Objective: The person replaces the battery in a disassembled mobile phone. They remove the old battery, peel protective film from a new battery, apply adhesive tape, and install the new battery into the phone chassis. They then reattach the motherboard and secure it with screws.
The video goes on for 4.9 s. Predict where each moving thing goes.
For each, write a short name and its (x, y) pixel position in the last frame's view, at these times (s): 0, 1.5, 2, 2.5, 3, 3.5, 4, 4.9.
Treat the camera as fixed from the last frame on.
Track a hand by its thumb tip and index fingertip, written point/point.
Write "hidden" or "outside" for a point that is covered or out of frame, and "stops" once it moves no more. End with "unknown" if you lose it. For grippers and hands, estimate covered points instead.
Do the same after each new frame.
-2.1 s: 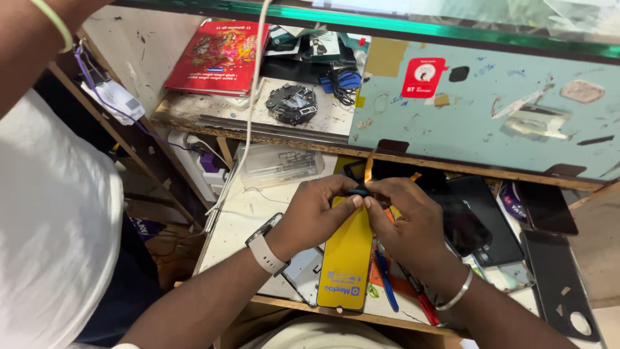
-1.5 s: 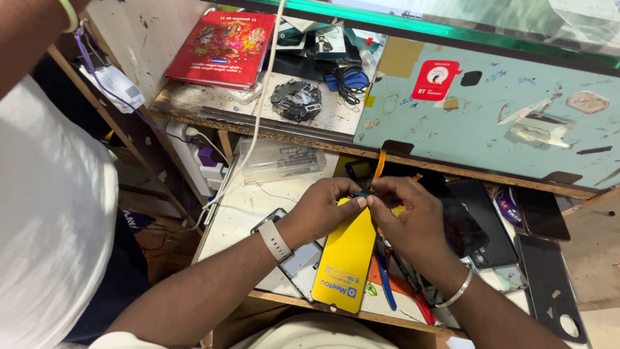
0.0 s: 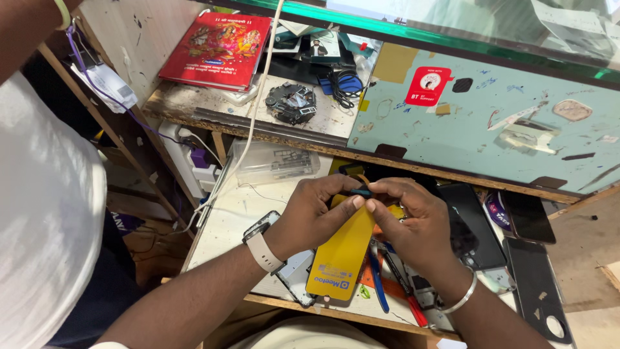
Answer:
yellow-backed phone display panel with flex cable: (342, 246) (339, 249) (339, 249) (343, 253) (354, 246) (328, 187) (335, 187) (364, 206)
left hand: (361, 200)/(365, 193) (357, 199)/(360, 194) (361, 206)/(362, 194) (363, 205)/(363, 193) (357, 204)/(358, 190) (315, 157)/(311, 140) (334, 176)/(332, 143) (364, 212)/(361, 178)
right hand: (370, 205)/(373, 188) (368, 202)/(378, 194) (367, 203)/(367, 198) (369, 202)/(374, 196) (386, 210)/(391, 207) (357, 220)/(349, 199) (345, 213)/(340, 200) (371, 209)/(370, 213)

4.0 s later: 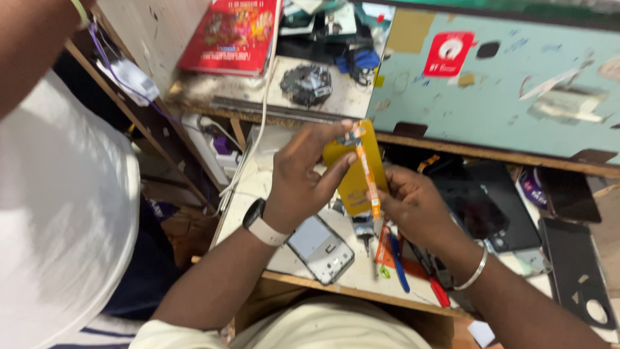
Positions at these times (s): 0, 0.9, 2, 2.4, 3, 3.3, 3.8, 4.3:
yellow-backed phone display panel with flex cable: (356, 169) (386, 186) (385, 184) (391, 180) (397, 180) (398, 178) (399, 181) (379, 183)
left hand: (354, 156)/(351, 122) (387, 192)/(381, 156) (389, 207)/(384, 189) (385, 198)/(381, 188) (389, 199)/(388, 188) (390, 200)/(386, 189) (388, 205)/(390, 186) (389, 195)/(389, 184)
right hand: (369, 196)/(363, 183) (394, 189)/(394, 194) (430, 171)/(406, 171) (417, 174)/(401, 173) (414, 181)/(399, 184) (412, 181)/(386, 169) (404, 186)/(411, 195) (397, 178)/(407, 171)

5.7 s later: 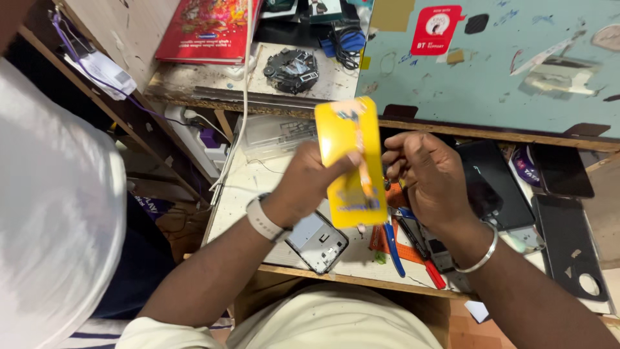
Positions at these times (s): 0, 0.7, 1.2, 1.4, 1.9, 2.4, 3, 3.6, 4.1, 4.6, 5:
yellow-backed phone display panel with flex cable: (351, 162) (309, 131) (284, 146) (290, 146) (283, 130) (338, 165) (362, 184) (370, 200) (378, 218) (376, 223) (378, 223)
silver glue tube with black cap: hidden (344, 198) (344, 198) (344, 198) (342, 195) (397, 164) hidden hidden (402, 163) stops
left hand: (355, 158)/(366, 155) (326, 114)/(335, 116) (323, 107)/(335, 108) (328, 112)/(339, 114) (312, 101)/(321, 100) (345, 154)/(354, 153) (354, 185)/(363, 180) (334, 190)/(312, 190) (268, 321)/(273, 290) outside outside
right hand: (417, 140)/(392, 146) outside outside outside (342, 212)/(339, 194) (399, 166)/(388, 152) (387, 156)/(366, 167) (375, 192)/(369, 186) (376, 208)/(378, 184) (376, 201)/(384, 178) (378, 184)/(388, 162)

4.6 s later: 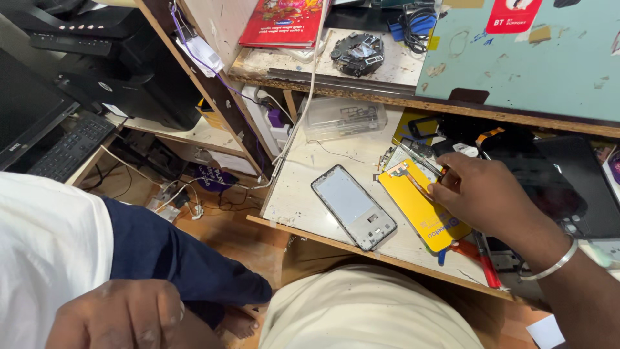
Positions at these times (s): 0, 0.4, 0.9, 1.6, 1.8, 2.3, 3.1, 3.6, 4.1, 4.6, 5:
small roll of white tape: hidden hidden hidden hidden (312, 208) (312, 208) (427, 173) (418, 171) (426, 153) (423, 151) (415, 147)
left hand: outside outside (122, 331)/(140, 323) (409, 119)/(389, 120) (382, 122)/(369, 124) (386, 119)/(372, 122) (417, 186)/(421, 167) (415, 178)/(411, 178) (417, 174)/(411, 133) (419, 167)/(427, 149) (421, 159)/(414, 143)
right hand: (429, 190)/(440, 167) (433, 173)/(447, 152) (428, 174)/(440, 156) (424, 173)/(433, 154) (423, 171)/(430, 153) (419, 188)/(402, 167) (422, 189)/(430, 151) (427, 189)/(424, 160) (446, 163)/(443, 159) (447, 157)/(440, 159) (451, 157)/(448, 160)

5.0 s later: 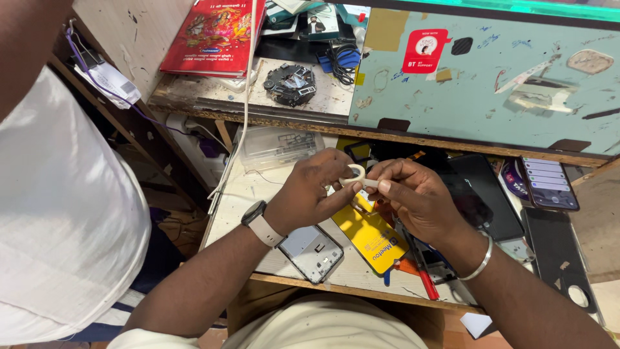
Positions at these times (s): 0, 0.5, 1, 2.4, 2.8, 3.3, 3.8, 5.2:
small roll of white tape: (353, 175) (352, 184) (353, 184) (318, 153) hidden hidden hidden (278, 184)
strip of white tape: (370, 183) (375, 181) (371, 192) (385, 191) (382, 168) (367, 177) (351, 169) (363, 183)
left hand: (359, 187)/(351, 172) (357, 194)/(349, 190) (359, 200)/(352, 190) (322, 157)/(322, 165) (321, 175)/(306, 166) (349, 178)/(348, 182) (335, 168)/(334, 173) (347, 230)/(324, 186)
right hand: (385, 183)/(382, 186) (378, 191)/(397, 184) (371, 193)/(366, 177) (384, 210)/(397, 206) (435, 157)/(377, 167) (421, 151)/(364, 170) (375, 182)/(388, 149) (377, 186)/(373, 187)

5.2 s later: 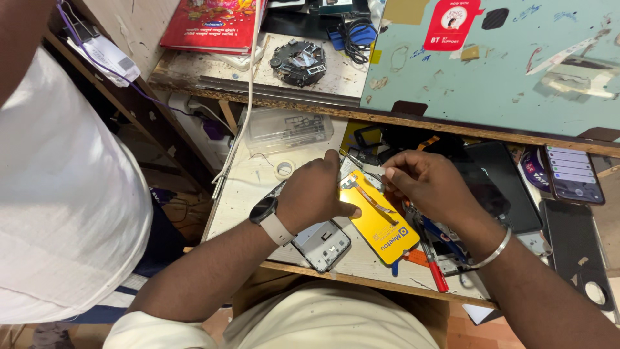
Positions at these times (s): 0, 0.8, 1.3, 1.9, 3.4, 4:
yellow-backed phone display panel with flex cable: (378, 216) (378, 225) (361, 179) (367, 188) (374, 198) (373, 201)
strip of white tape: (373, 170) (359, 199) (381, 155) (379, 146) (378, 166) (378, 172)
left hand: (355, 217)/(332, 172) (353, 214)/(336, 169) (354, 173)/(357, 157) (362, 185)/(359, 167) (362, 170)/(350, 172) (363, 176)/(353, 174)
right hand: (388, 173)/(383, 174) (372, 197)/(368, 200) (398, 162)/(392, 157) (398, 150)/(390, 147) (396, 175)/(395, 168) (395, 182)/(397, 174)

